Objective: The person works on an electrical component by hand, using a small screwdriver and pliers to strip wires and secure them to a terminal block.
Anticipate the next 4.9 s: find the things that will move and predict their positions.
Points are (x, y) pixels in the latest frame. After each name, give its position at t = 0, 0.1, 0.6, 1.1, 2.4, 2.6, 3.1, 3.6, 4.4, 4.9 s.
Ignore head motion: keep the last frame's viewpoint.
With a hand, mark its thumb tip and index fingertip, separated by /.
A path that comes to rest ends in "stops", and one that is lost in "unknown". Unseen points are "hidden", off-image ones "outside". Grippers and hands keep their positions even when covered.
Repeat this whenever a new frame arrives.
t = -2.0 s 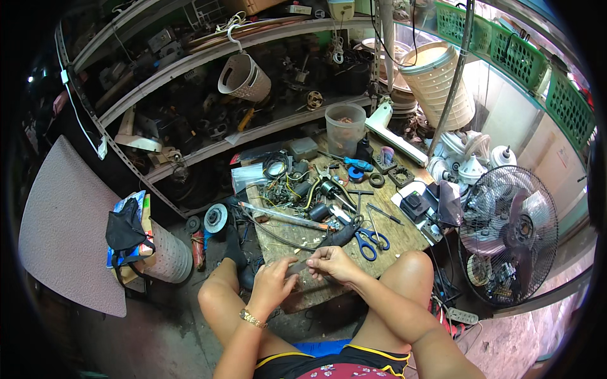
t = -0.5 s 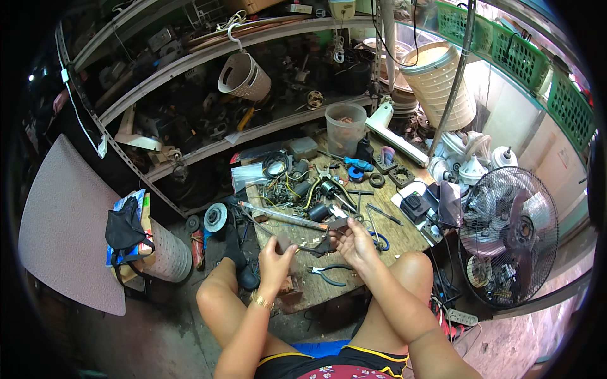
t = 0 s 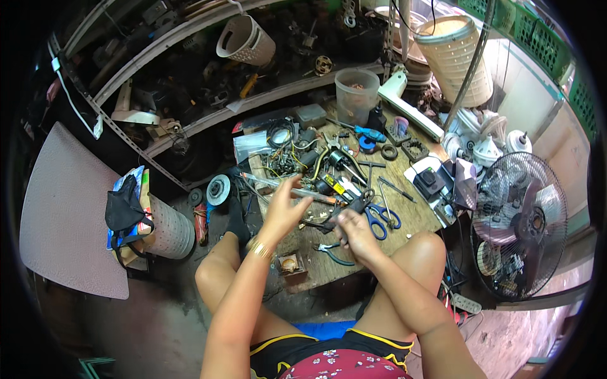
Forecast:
thin grey metal strip: (331, 223) (322, 237) (302, 251) (299, 252) (302, 254) (315, 243) (310, 227) (309, 233) hidden hidden
left hand: (311, 201)/(299, 177) (299, 237)/(288, 206) (292, 279)/(280, 253) (294, 279)/(281, 255) (297, 277)/(281, 255) (297, 277)/(278, 256) (286, 271)/(283, 241) (289, 284)/(290, 247) (302, 280)/(282, 260) (303, 277)/(282, 262)
right hand: (338, 215)/(333, 222) (322, 237)/(320, 241) (303, 252)/(311, 250) (300, 252)/(308, 250) (302, 258)/(305, 255) (313, 241)/(317, 243) (316, 229)/(316, 231) (311, 235)/(316, 233) (295, 260)/(301, 252) (304, 261)/(304, 255)

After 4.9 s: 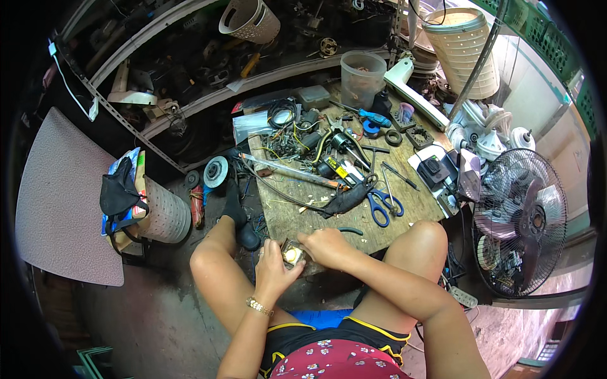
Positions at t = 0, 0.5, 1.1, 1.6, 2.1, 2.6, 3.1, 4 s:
thin grey metal strip: hidden (314, 234) (316, 217) (309, 228) (302, 226) (311, 234) (296, 242) (301, 247)
left hand: (302, 263)/(281, 247) (299, 261)/(280, 244) (299, 258)/(294, 256) (296, 257)/(291, 255) (302, 268)/(274, 245) (299, 271)/(278, 248) stops
right hand: (304, 247)/(304, 241) (319, 233)/(320, 231) (320, 217)/(321, 215) (308, 236)/(308, 231) (312, 234)/(304, 221) (309, 232)/(312, 234) (296, 248)/(303, 244) (306, 252)/(308, 247)

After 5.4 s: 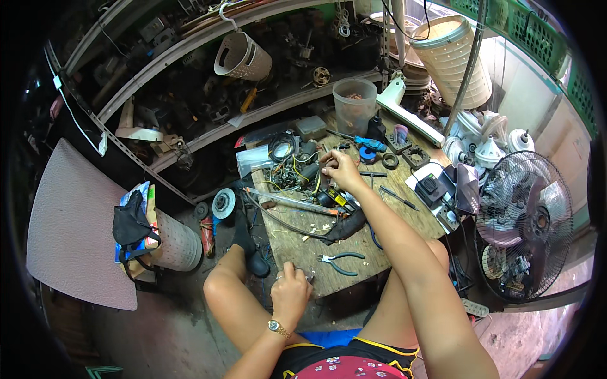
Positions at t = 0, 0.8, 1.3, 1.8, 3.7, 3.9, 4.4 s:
small square transformer with yellowish core: (305, 278) (304, 276) (299, 281) (285, 283) (301, 283) stops
teal-handled cutting pliers: (339, 262) (339, 262) (339, 262) (324, 261) (329, 247) (330, 249) (326, 251)
left hand: (305, 283)/(298, 280) (302, 282)/(298, 279) (309, 290)/(288, 272) (294, 293)/(271, 273) (305, 291)/(289, 271) (302, 293)/(298, 286) (301, 289)/(299, 286)
right hand: (322, 171)/(321, 163) (321, 179)/(318, 172) (330, 198)/(330, 184) (323, 269)/(324, 259) (341, 259)/(334, 249) (341, 262)/(343, 250) (338, 262)/(336, 253)

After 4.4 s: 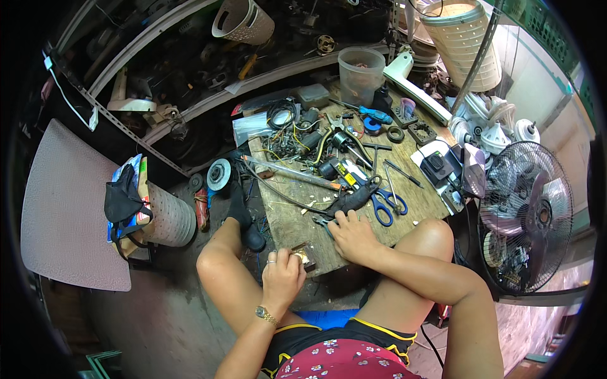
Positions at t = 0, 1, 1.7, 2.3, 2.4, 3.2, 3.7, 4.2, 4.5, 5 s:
thin metal screwdriver: (391, 185) (387, 178) (389, 185) (329, 263) (328, 263) (326, 268) (335, 252) (325, 250) stops
left hand: (299, 266)/(297, 262) (306, 263)/(286, 243) (305, 270)/(279, 257) (317, 266)/(287, 249) (317, 266)/(287, 250) (316, 267)/(289, 250) (311, 267)/(289, 248) (307, 264)/(291, 245) (300, 263)/(284, 245) (308, 265)/(286, 245)
right hand: (338, 237)/(337, 228) (389, 202)/(387, 190) (390, 193)/(393, 186) (347, 268)/(349, 265) (347, 269)/(349, 266) (344, 275)/(347, 270) (350, 255)/(349, 252) (345, 253)/(340, 247) (340, 248)/(337, 243) (337, 245)/(337, 240)

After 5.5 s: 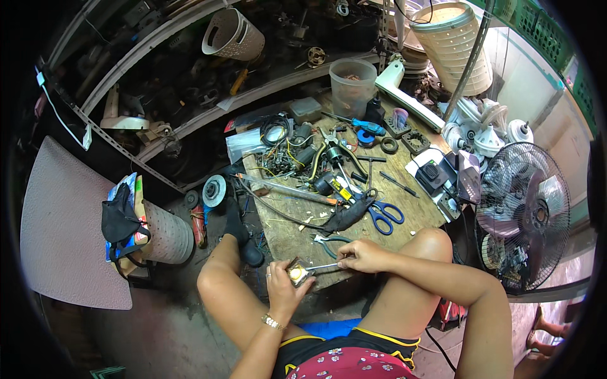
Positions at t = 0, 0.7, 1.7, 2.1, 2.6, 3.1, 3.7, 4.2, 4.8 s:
small square transformer with yellowish core: (297, 273) (298, 273) (302, 267) (306, 267) stops
thin metal screwdriver: (324, 266) (327, 273) (328, 270) (324, 275) (325, 275) (318, 277) (327, 271) (325, 273) (325, 276)
left hand: (312, 279)/(289, 263) (292, 284)/(293, 255) (308, 281)/(293, 258) (315, 278)/(294, 263) stops
right hand: (341, 265)/(340, 260) (341, 274)/(339, 269) (349, 274)/(331, 266) (346, 277)/(331, 272) (343, 278)/(331, 275) (339, 285)/(332, 278) (345, 272)/(336, 268) (341, 273)/(333, 269) (349, 288)/(336, 277)

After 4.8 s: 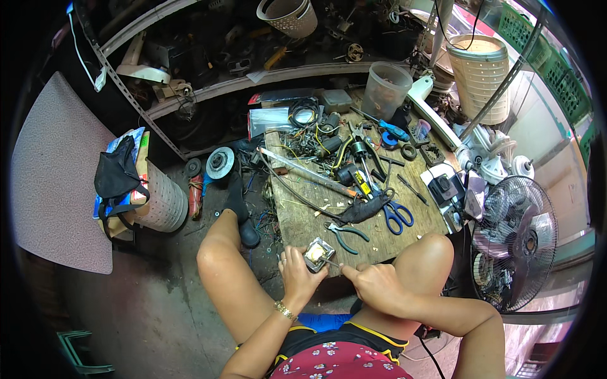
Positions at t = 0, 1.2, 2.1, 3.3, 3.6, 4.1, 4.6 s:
right hand: (359, 281)/(347, 268) (357, 279)/(347, 268) (358, 264)/(355, 260) (353, 276)/(345, 267) (340, 265)/(337, 259) (353, 268)/(347, 261) (336, 267)/(334, 261)

